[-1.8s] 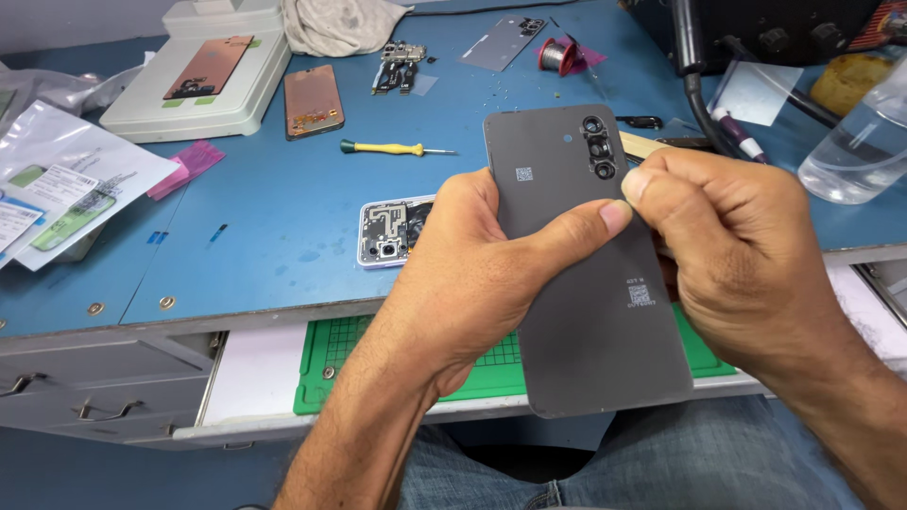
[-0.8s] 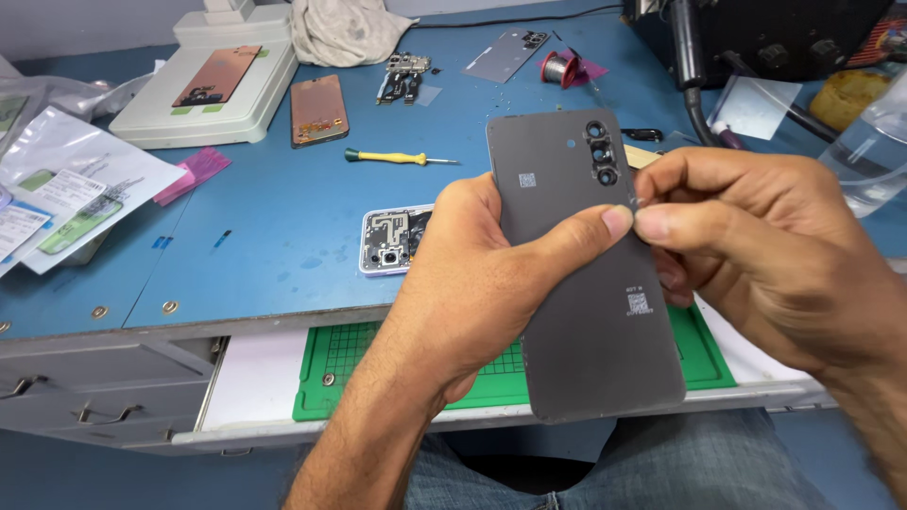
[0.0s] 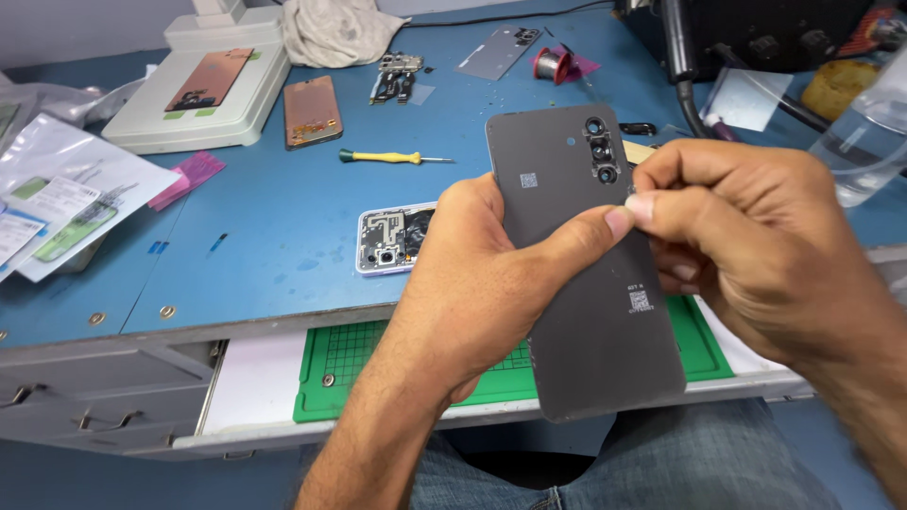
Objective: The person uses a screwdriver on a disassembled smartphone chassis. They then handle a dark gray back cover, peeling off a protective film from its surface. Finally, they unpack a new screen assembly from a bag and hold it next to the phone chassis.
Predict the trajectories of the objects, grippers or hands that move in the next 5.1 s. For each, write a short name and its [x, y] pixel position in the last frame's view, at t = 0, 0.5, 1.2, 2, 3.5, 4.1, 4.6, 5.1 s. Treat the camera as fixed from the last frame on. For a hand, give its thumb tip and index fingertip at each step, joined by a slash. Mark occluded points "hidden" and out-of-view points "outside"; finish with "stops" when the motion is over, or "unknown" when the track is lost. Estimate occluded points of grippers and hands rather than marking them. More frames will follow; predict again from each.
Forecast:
dark gray phone back cover: [585, 262] [588, 258] [597, 258] [603, 259] [552, 273] [593, 306] [595, 303] [615, 311]
left hand: [619, 214]/[619, 198] [616, 207]/[620, 194] [628, 205]/[623, 195] [633, 209]/[627, 199] [572, 223]/[582, 220] [616, 256]/[619, 254] [616, 247]/[626, 231] [642, 255]/[653, 242]
right hand: [645, 207]/[636, 226] [682, 176]/[628, 213] [665, 156]/[655, 218] [702, 167]/[647, 206] [620, 338]/[587, 309] [660, 201]/[638, 243] [669, 197]/[651, 217] [718, 174]/[691, 216]

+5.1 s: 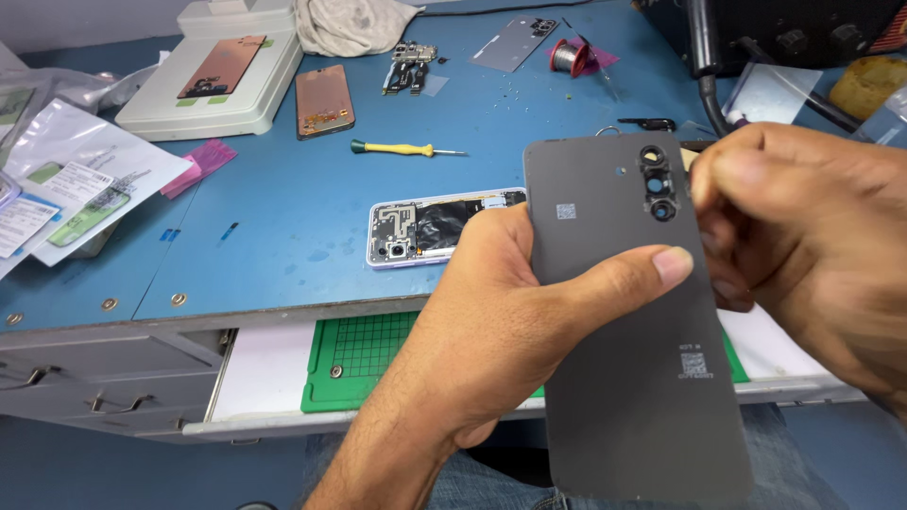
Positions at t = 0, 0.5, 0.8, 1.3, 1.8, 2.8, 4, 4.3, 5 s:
dark gray phone back cover: [633, 317] [668, 328] [672, 310] [656, 332] [668, 334] [657, 329] [680, 351] [691, 348] [606, 347]
left hand: [665, 259]/[674, 245] [712, 274]/[700, 281] [717, 249]/[725, 228] [710, 274]/[705, 265] [716, 285]/[703, 284] [711, 282]/[702, 276] [743, 320]/[710, 323] [756, 322]/[737, 300] [667, 313]/[654, 302]
right hand: [740, 172]/[710, 216] [734, 187]/[746, 244] [779, 176]/[728, 207] [730, 175]/[732, 233] [728, 185]/[711, 234] [756, 207]/[723, 229] [764, 197]/[743, 230] [814, 161]/[806, 205] [813, 325]/[840, 338]

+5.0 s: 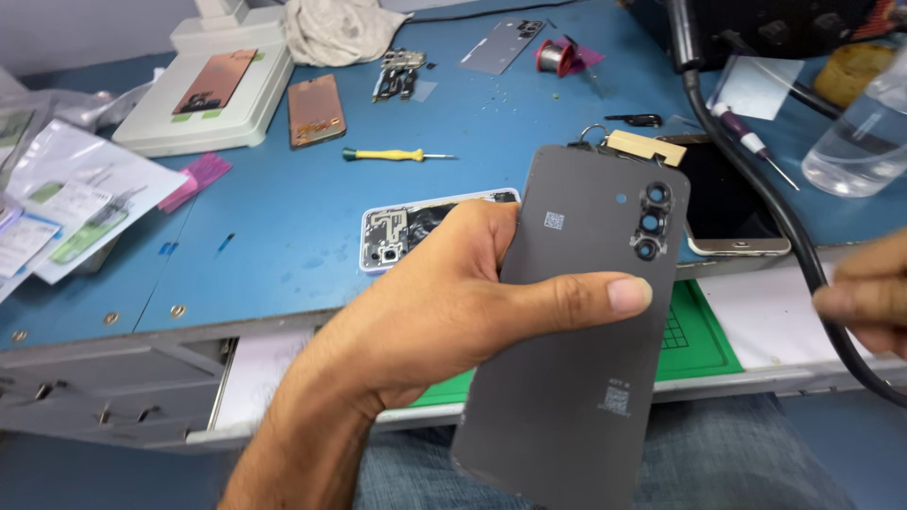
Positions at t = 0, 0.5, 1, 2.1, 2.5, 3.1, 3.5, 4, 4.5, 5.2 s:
dark gray phone back cover: [578, 330] [503, 327] [503, 367] [492, 386] [502, 408] [455, 361] [460, 364] [447, 177] [414, 205] [433, 206]
left hand: [628, 295]/[626, 288] [547, 272]/[547, 277] [557, 308]/[533, 299] [554, 336]/[553, 288] [567, 369]/[561, 352] [517, 349]/[531, 343] [521, 342]/[519, 342] [305, 137]/[384, 152] [410, 155]/[404, 156] [437, 156]/[431, 149]
right hand: [806, 316]/[833, 328] [694, 244]/[655, 226] [601, 245]/[599, 282] [605, 209]/[570, 268] [580, 233]/[566, 283] [592, 286]/[556, 255] [586, 253]/[551, 239] [570, 164]/[558, 159] [532, 177]/[503, 191] [558, 203]/[531, 236]

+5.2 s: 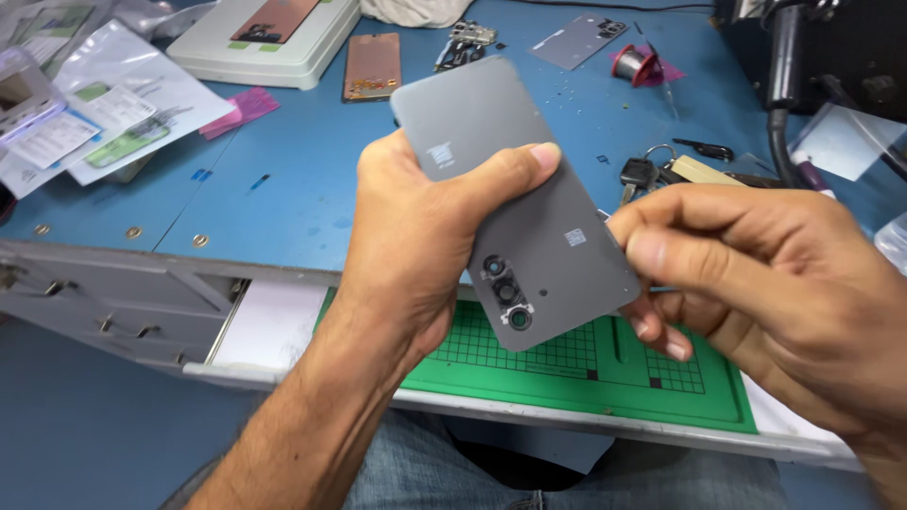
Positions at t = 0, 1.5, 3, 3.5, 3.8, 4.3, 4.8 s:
dark gray phone back cover: [513, 205] [581, 234] [596, 211] [586, 233] [653, 275] [678, 324] [698, 338]
left hand: [540, 153]/[529, 143] [638, 185]/[618, 172] [675, 172]/[647, 148] [622, 134]/[627, 148] [715, 203]/[737, 199] [749, 256]/[748, 240] [761, 268]/[767, 258]
right hand: [654, 232]/[609, 260] [710, 221]/[685, 291] [746, 234]/[687, 254] [734, 267]/[738, 298] [785, 180]/[743, 159] [794, 148]/[740, 224] [774, 130]/[738, 227]

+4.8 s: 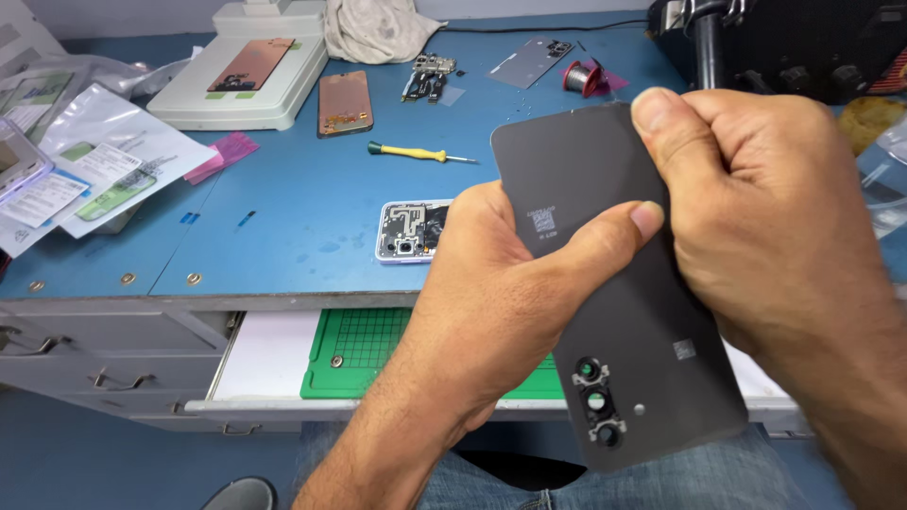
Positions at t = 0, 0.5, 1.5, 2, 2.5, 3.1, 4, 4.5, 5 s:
dark gray phone back cover: [618, 283] [621, 293] [613, 301] [627, 303] [609, 306] [622, 325] [601, 347] [581, 357] [560, 367]
left hand: [642, 213]/[652, 208] [645, 221]/[655, 222] [622, 172]/[625, 169] [635, 174]/[639, 179] [635, 181]/[639, 182] [649, 203]/[649, 199] [677, 236]/[685, 233] [679, 261]/[664, 260] [667, 286]/[642, 287]
right hand: [655, 112]/[645, 193] [651, 133]/[611, 107] [643, 127]/[616, 129] [659, 123]/[624, 129] [652, 137]/[620, 139] [667, 132]/[633, 139] [727, 161]/[705, 234] [715, 192]/[715, 258] [705, 218]/[681, 250]

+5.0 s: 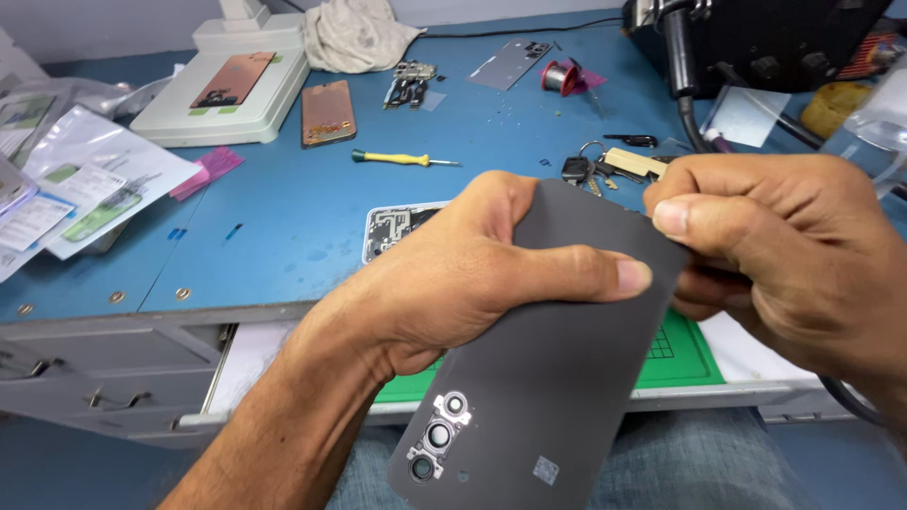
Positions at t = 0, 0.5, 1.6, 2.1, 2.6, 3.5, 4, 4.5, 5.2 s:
dark gray phone back cover: [539, 363] [526, 372] [555, 411] [516, 410] [480, 367] [587, 368] [603, 335] [560, 283] [470, 381]
left hand: [627, 277]/[611, 280] [629, 299]/[607, 280] [682, 381]/[635, 363] [625, 396]/[621, 358] [566, 244]/[535, 307] [524, 184]/[531, 213] [577, 277]/[563, 230] [546, 231]/[537, 178] [518, 366]/[512, 338]
right hand: [671, 211]/[651, 243] [678, 234]/[646, 251] [707, 178]/[688, 230] [713, 377]/[689, 360] [680, 385]/[675, 383] [649, 259]/[616, 225] [640, 248]/[622, 201] [678, 205]/[637, 224] [629, 412]/[564, 321]

